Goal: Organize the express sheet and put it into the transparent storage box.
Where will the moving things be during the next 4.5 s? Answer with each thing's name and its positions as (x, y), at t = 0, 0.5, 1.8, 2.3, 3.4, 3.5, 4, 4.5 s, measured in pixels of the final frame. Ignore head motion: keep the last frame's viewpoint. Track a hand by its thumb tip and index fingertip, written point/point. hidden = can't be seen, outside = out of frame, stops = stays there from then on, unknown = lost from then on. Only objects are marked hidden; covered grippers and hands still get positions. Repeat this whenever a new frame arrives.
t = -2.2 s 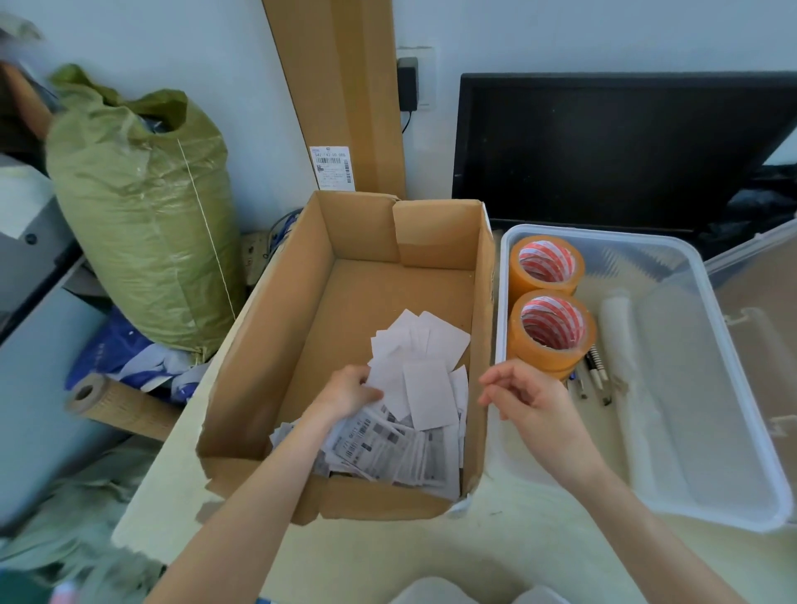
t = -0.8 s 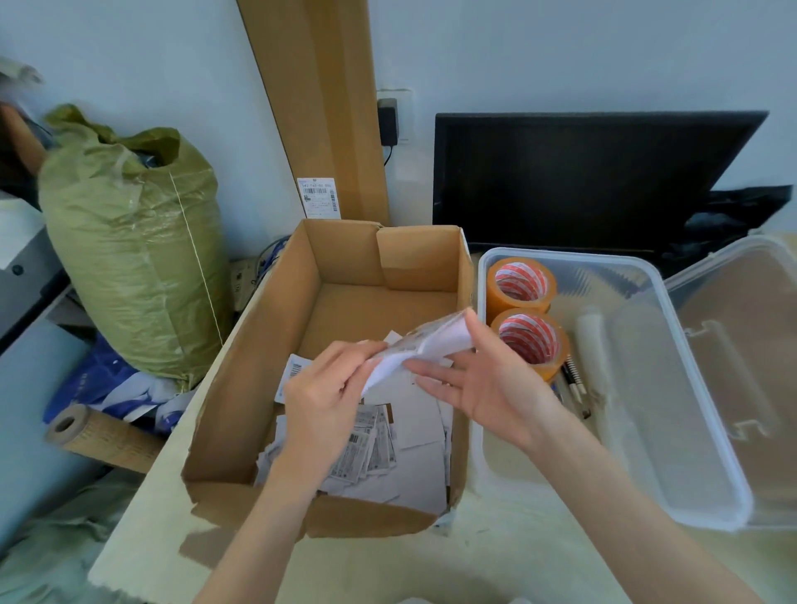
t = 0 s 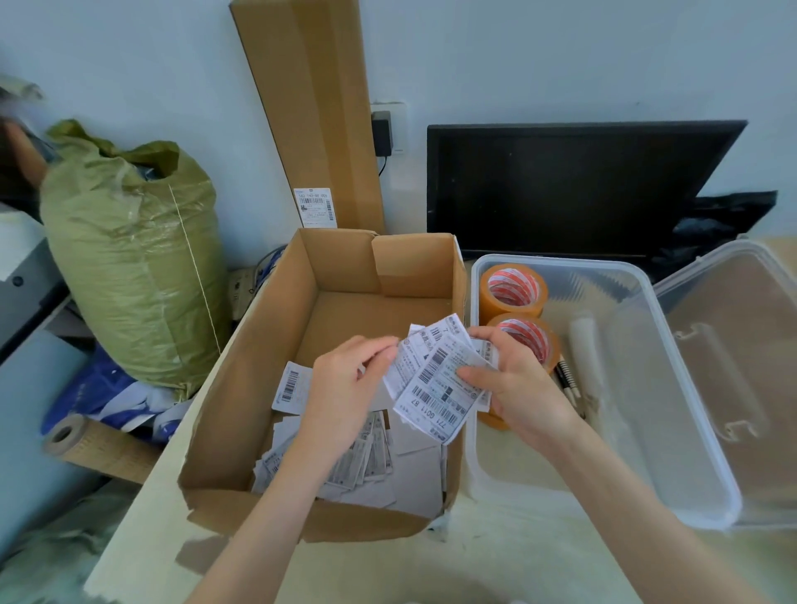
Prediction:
stack of white shipping labels: (438, 376) (450, 372) (469, 383) (473, 377) (478, 376) (480, 376) (467, 379) (471, 380)
handful of white shipping labels: hidden hidden hidden (349, 441) (368, 400) (385, 365) (457, 370) hidden
left hand: (393, 348)/(405, 332) (416, 377)/(409, 367) (442, 376)/(453, 368) (374, 422)/(349, 389) (377, 382)/(362, 391) (379, 340)/(396, 343) (463, 344)/(475, 334) (389, 346)/(383, 333)
right hand: (458, 371)/(455, 336) (480, 349)/(473, 339) (489, 390)/(482, 358) (498, 383)/(484, 359) (503, 384)/(488, 367) (506, 383)/(491, 367) (489, 384)/(476, 380) (495, 389)/(482, 381)

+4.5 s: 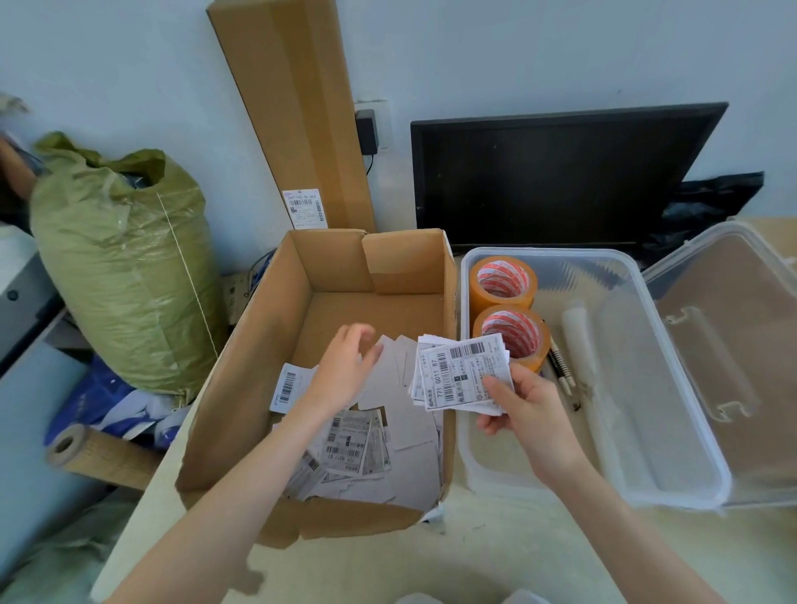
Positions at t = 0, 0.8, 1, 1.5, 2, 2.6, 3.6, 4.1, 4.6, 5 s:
handful of white shipping labels: (349, 442) (362, 439) (363, 446) (340, 380) (430, 392) (422, 353) hidden hidden hidden hidden
left hand: (382, 343)/(376, 330) (379, 448)/(347, 407) (369, 429)/(362, 418) (322, 383)/(314, 402) (425, 399)/(429, 390) (393, 354)/(407, 356) (439, 368)/(437, 336) (443, 380)/(435, 349) (457, 380)/(448, 348) (452, 369)/(454, 364)
right hand: (486, 380)/(472, 373) (489, 380)/(476, 373) (492, 381)/(478, 373) (488, 383)/(472, 379) (492, 370)/(470, 376) (497, 372)/(478, 371) (492, 370)/(486, 370) (486, 393)/(482, 366) (499, 349)/(485, 359) (497, 352)/(480, 362)

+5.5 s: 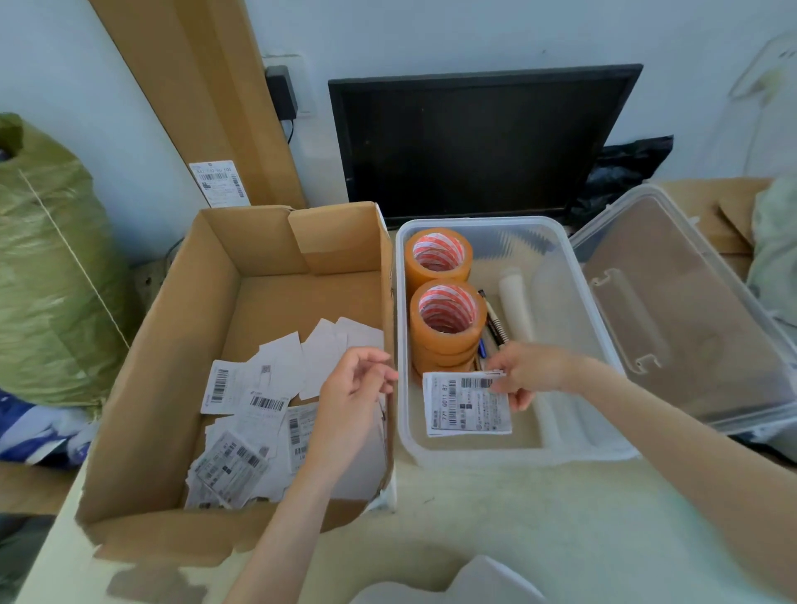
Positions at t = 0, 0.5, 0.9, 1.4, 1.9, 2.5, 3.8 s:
stack of white shipping labels: (467, 402) (448, 425) (432, 431) stops
second stack of white shipping labels: (301, 435) (301, 435) (301, 435) (307, 436) (295, 407) (347, 372) (367, 368)
handful of white shipping labels: (230, 468) (230, 468) (230, 468) (230, 468) (230, 468) (230, 468) (277, 371)
left hand: (377, 363)/(390, 360) (348, 370)/(365, 362) (314, 357)/(315, 346) (328, 422)/(312, 387) (299, 380)/(300, 391) (299, 352)/(308, 348) (288, 344)/(290, 351)
right hand: (496, 387)/(486, 393) (480, 410)/(467, 397) (452, 380)/(444, 382) (405, 377)/(390, 378) (397, 379)/(387, 371) (385, 371)/(371, 378) (404, 363)/(389, 363)

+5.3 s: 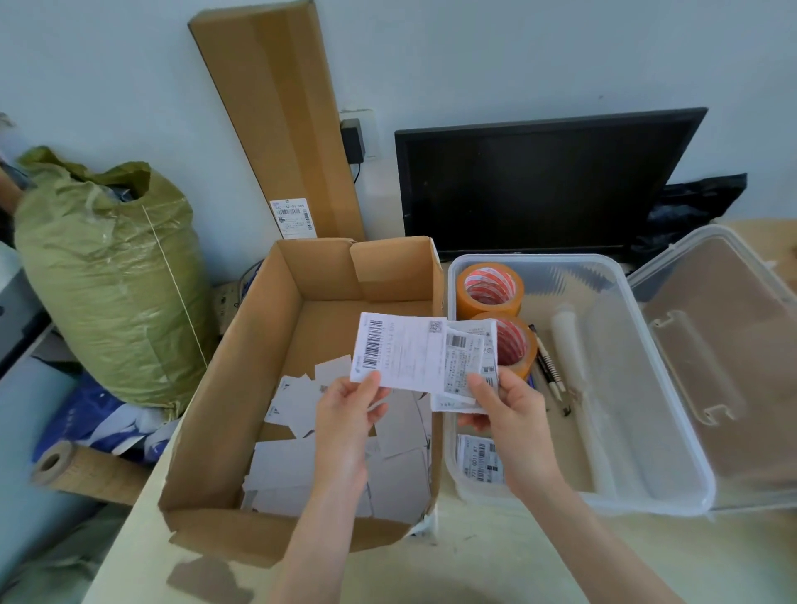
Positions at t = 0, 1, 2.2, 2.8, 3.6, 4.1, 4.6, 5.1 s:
second stack of white shipping labels: (466, 365) (434, 384) (438, 380) (455, 375) (451, 370) (454, 368) (436, 372) (422, 384)
handful of white shipping labels: (401, 352) (417, 379) hidden hidden hidden hidden hidden hidden
handful of white shipping labels: (295, 403) (295, 403) (321, 389) (436, 388) (414, 372) (437, 396) (402, 393) hidden
left hand: (376, 371)/(374, 373) (399, 352)/(407, 331) (311, 385)/(314, 389) (421, 406)/(426, 404) (373, 380)/(378, 374) (402, 406)/(411, 393) (383, 360)/(381, 333) (411, 351)/(386, 356)
right hand: (471, 378)/(462, 359) (448, 396)/(434, 384) (453, 395)/(435, 380) (473, 376)/(447, 378) (462, 390)/(448, 374) (458, 392)/(447, 366) (461, 389)/(442, 383) (447, 394)/(428, 395)

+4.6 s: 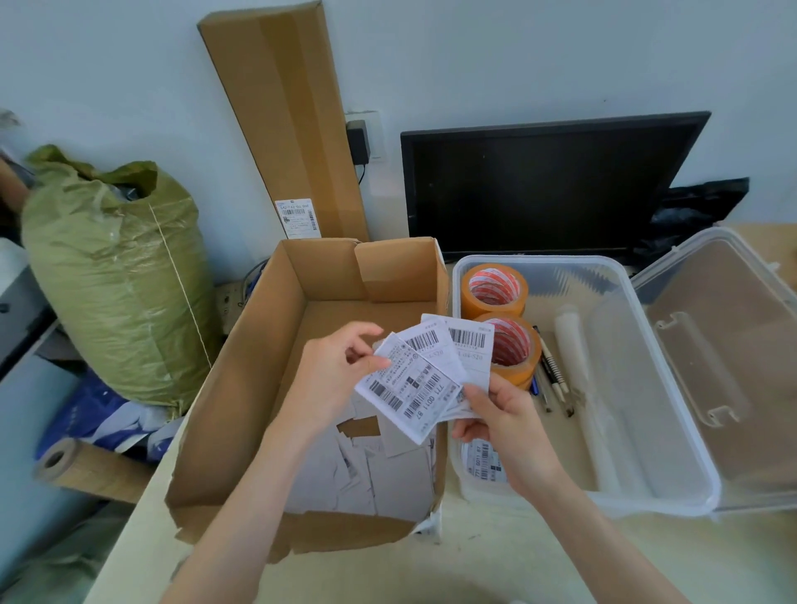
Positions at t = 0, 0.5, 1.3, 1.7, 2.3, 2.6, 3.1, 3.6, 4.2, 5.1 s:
second stack of white shipping labels: (442, 371) (428, 383) (444, 377) (445, 378) (447, 376) (452, 372) (449, 373) (463, 346) (450, 363) (486, 378)
handful of white shipping labels: hidden (307, 476) (298, 470) (300, 471) (341, 387) (374, 350) (449, 373) hidden hidden hidden
left hand: (390, 359)/(387, 332) (417, 350)/(392, 354) (334, 479)/(311, 426) (312, 458)/(311, 432) (324, 372)/(328, 379) (346, 349)/(355, 345) (416, 367)/(427, 379) (438, 328)/(444, 321) (429, 346)/(422, 327) (443, 337)/(467, 344)
right hand: (466, 388)/(448, 382) (453, 392)/(434, 394) (466, 393)/(446, 381) (465, 394)/(447, 380) (468, 394)/(450, 380) (471, 393)/(454, 376) (468, 394)/(449, 372) (486, 339)/(487, 345) (477, 371)/(467, 352) (506, 365)/(525, 383)

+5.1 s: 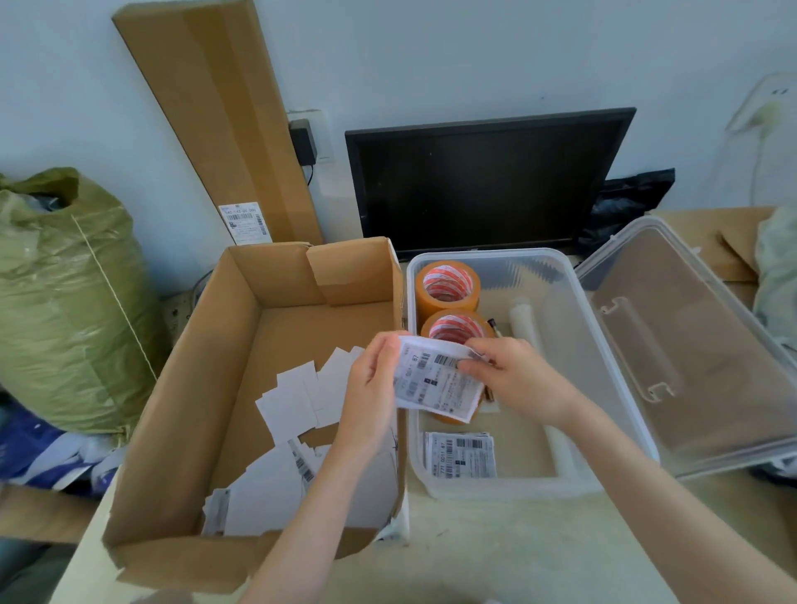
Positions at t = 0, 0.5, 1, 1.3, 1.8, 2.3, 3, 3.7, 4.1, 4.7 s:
second stack of white shipping labels: (438, 377) (466, 450) (449, 457) stops
third stack of white shipping labels: hidden hidden (366, 428) (366, 429) (358, 395) (371, 391) (385, 388) (389, 389) (389, 386) (414, 369)
handful of white shipping labels: (289, 401) (289, 401) (289, 401) (289, 401) (289, 401) (288, 398) (287, 395) (287, 397) (287, 362) (360, 366)
left hand: (394, 339)/(419, 344) (361, 367)/(382, 370) (356, 395)/(352, 382) (371, 469)/(364, 404) (340, 399)/(341, 411) (324, 365)/(332, 381) (290, 414)/(289, 407) (311, 403)/(294, 373) (280, 381)/(287, 389) (357, 376)/(354, 363)
right hand: (460, 362)/(479, 378) (486, 436)/(482, 442) (473, 403)/(457, 403) (441, 400)/(424, 401) (433, 403)/(419, 394) (395, 388)/(384, 391) (410, 392)/(397, 392) (412, 394)/(399, 393) (412, 392)/(398, 389) (421, 386)/(410, 367)

